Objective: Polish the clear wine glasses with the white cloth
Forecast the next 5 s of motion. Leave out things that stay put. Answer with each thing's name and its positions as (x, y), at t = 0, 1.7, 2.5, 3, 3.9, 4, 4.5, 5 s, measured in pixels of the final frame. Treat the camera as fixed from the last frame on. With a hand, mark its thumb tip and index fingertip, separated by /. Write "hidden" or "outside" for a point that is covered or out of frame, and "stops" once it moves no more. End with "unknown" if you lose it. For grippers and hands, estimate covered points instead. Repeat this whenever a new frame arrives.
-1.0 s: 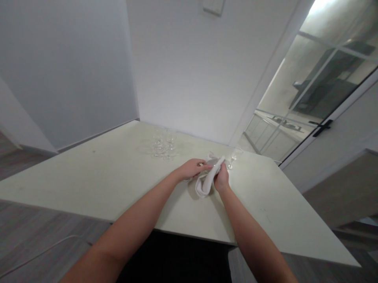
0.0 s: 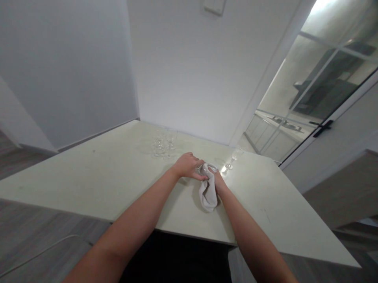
white cloth: (209, 189) (204, 176) (204, 174) (204, 175) (205, 183) (205, 183) (204, 186) (205, 179)
clear wine glass: (205, 169) (203, 162) (205, 165) (204, 167) (205, 161) (204, 161) (203, 162) (199, 159)
left hand: (206, 179)/(202, 167) (206, 160)/(206, 159) (206, 161)/(209, 163) (206, 161)/(211, 162) (206, 154)/(209, 155) (209, 158)/(208, 153) (209, 157)/(207, 154) (202, 149)/(202, 149)
right hand: (206, 166)/(203, 167) (211, 165)/(206, 160) (205, 166)/(206, 160) (205, 166)/(209, 159) (199, 170)/(198, 168) (199, 170)/(199, 166) (198, 170)/(197, 166) (205, 165)/(202, 163)

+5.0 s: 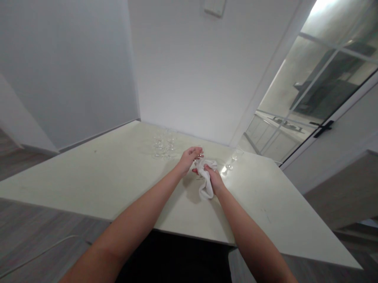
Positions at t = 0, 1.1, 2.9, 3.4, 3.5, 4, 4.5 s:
white cloth: (206, 179) (198, 187) hidden hidden hidden (205, 178) (199, 178)
clear wine glass: (199, 160) (193, 148) hidden hidden hidden (229, 169) (229, 169)
left hand: (202, 149)/(202, 149) (201, 150)/(193, 144) unknown
right hand: (205, 165)/(202, 163) (196, 174)/(194, 175) unknown

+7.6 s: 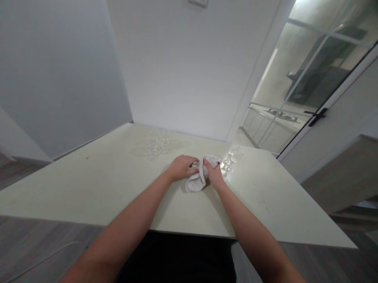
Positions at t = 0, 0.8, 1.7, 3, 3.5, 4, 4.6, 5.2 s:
left hand: (199, 171)/(198, 164) (198, 175)/(192, 173) stops
right hand: (204, 161)/(205, 160) (199, 167)/(202, 165) (198, 168)/(200, 165) stops

